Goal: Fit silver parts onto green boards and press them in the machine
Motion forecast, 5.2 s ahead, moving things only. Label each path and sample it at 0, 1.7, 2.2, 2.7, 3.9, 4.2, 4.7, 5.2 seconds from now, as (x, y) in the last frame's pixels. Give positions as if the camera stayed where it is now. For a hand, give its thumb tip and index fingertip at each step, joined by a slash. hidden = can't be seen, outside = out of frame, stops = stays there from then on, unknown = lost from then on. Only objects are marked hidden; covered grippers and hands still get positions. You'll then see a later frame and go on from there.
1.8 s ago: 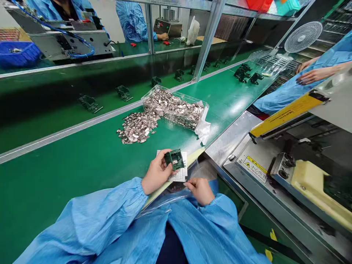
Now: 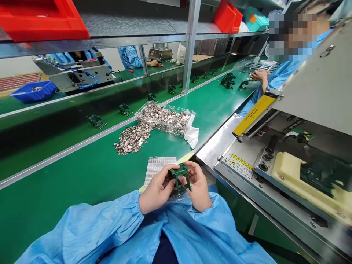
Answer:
green board: (320, 177) (221, 178) (222, 176) (74, 136) (79, 130) stops
green board: (180, 178) (337, 180) hidden hidden hidden hidden hidden hidden
green board: hidden hidden outside outside outside (44, 170) (93, 179) (99, 176)
small silver metal part: hidden hidden hidden hidden hidden (164, 152) (185, 162) (185, 171)
left hand: (176, 180)/(179, 169) (222, 183)/(231, 169) (216, 184)/(225, 172) (76, 135)/(65, 130) outside (46, 169)/(32, 168) (103, 191)/(77, 166) (108, 183)/(92, 160)

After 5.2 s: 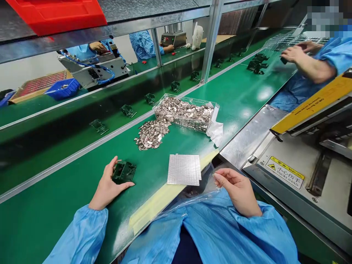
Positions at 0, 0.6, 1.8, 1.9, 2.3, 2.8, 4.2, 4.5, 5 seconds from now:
green board: (124, 172) (156, 171) (184, 180) (183, 181) (183, 183) (185, 187) (190, 161) stops
small silver metal part: (213, 175) (193, 180) hidden hidden hidden hidden hidden hidden hidden
left hand: (132, 179)/(116, 155) (166, 179)/(152, 163) (183, 183)/(181, 173) (182, 182)/(180, 173) (183, 185)/(181, 176) (185, 188)/(183, 178) (193, 164)/(188, 155) (194, 165)/(188, 155) (190, 166)/(187, 156)
right hand: (215, 174)/(215, 176) (196, 177)/(196, 182) (189, 182)/(189, 183) (189, 181)/(190, 181) (187, 183)/(192, 183) (188, 187)/(195, 189) (200, 180)/(199, 188) (198, 184)/(199, 192) (206, 171)/(205, 171)

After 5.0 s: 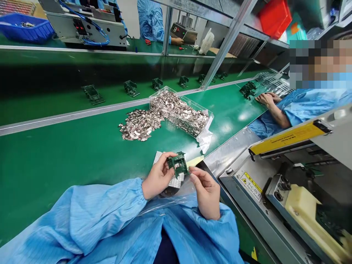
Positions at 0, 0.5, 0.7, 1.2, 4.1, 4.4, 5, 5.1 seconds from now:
green board: (178, 164) (179, 165) (180, 168) (217, 205) hidden hidden hidden hidden
green board: hidden hidden hidden hidden outside outside (94, 157) (101, 158)
small silver metal part: hidden hidden hidden hidden hidden hidden (158, 150) (163, 156)
left hand: (178, 167)/(176, 157) (178, 170)/(176, 158) (178, 173)/(177, 161) (213, 208)/(218, 187) outside outside (101, 167)/(86, 144) (104, 172)/(89, 140)
right hand: (192, 175)/(190, 175) (179, 167)/(177, 167) (180, 168)/(184, 166) (223, 231)/(231, 192) (161, 122)/(162, 123) (161, 126)/(165, 125) (158, 151)/(158, 151) (163, 156)/(163, 157)

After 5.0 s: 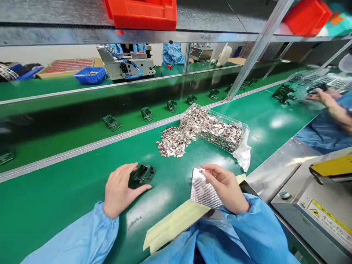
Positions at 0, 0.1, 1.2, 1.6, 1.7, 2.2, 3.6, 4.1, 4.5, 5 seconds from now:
green board: (142, 175) (148, 176) (206, 197) (207, 199) (206, 199) (205, 202) (214, 184) (214, 184) (216, 185) (218, 185)
small silver metal part: (202, 170) (209, 177) (215, 202) hidden hidden hidden hidden hidden hidden hidden
left hand: (147, 183)/(138, 162) (150, 189)/(139, 159) (218, 215)/(210, 187) (208, 205)/(209, 189) (207, 204)/(208, 189) (208, 204)/(207, 193) (224, 190)/(218, 177) (221, 189)/(217, 177) stops
right hand: (204, 172)/(201, 171) (210, 178)/(207, 178) (216, 201)/(220, 193) (215, 201)/(220, 195) (215, 201)/(220, 196) (217, 202)/(221, 201) (230, 205)/(225, 218) (225, 208)/(224, 216) (231, 196)/(228, 194) (222, 187)/(220, 190)

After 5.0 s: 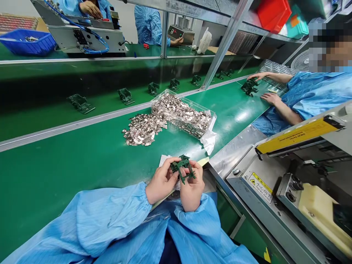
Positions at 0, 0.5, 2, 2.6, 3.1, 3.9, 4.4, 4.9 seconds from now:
green board: (343, 219) (343, 219) (231, 188) (243, 190) (128, 120) (68, 106) stops
green board: (183, 168) (181, 171) outside hidden hidden hidden hidden hidden
green board: hidden hidden hidden hidden outside outside outside (104, 153)
left hand: (180, 172)/(181, 161) (181, 178)/(184, 166) (241, 201)/(242, 182) (245, 203)/(246, 186) (124, 129)/(120, 113) outside outside (107, 164)/(88, 144)
right hand: (183, 169)/(182, 172) (189, 182)/(195, 163) outside unknown

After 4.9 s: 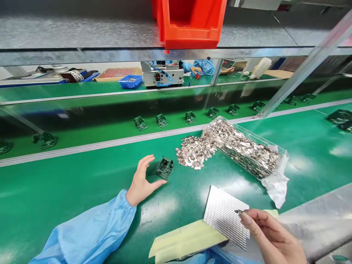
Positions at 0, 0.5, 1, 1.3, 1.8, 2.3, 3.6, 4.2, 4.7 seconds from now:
green board: (164, 168) (180, 181) (222, 223) (222, 226) (219, 226) (224, 236) (255, 222) (255, 222) (255, 211)
small silver metal part: (239, 212) (230, 232) (230, 234) hidden hidden hidden hidden hidden hidden
left hand: (164, 179)/(156, 157) (185, 193)/(188, 170) (230, 244)/(221, 211) (222, 235)/(222, 214) (218, 226)/(218, 213) (221, 237)/(223, 221) (255, 224)/(258, 213) (253, 224)/(258, 212) (258, 216)/(256, 203)
right hand: (244, 219)/(244, 216) (238, 233)/(234, 237) (232, 233)/(228, 235) (228, 230)/(226, 234) (226, 230)/(228, 231) (232, 240)/(244, 253) (246, 253)/(235, 262) (237, 247)/(232, 259) (274, 248)/(266, 244)

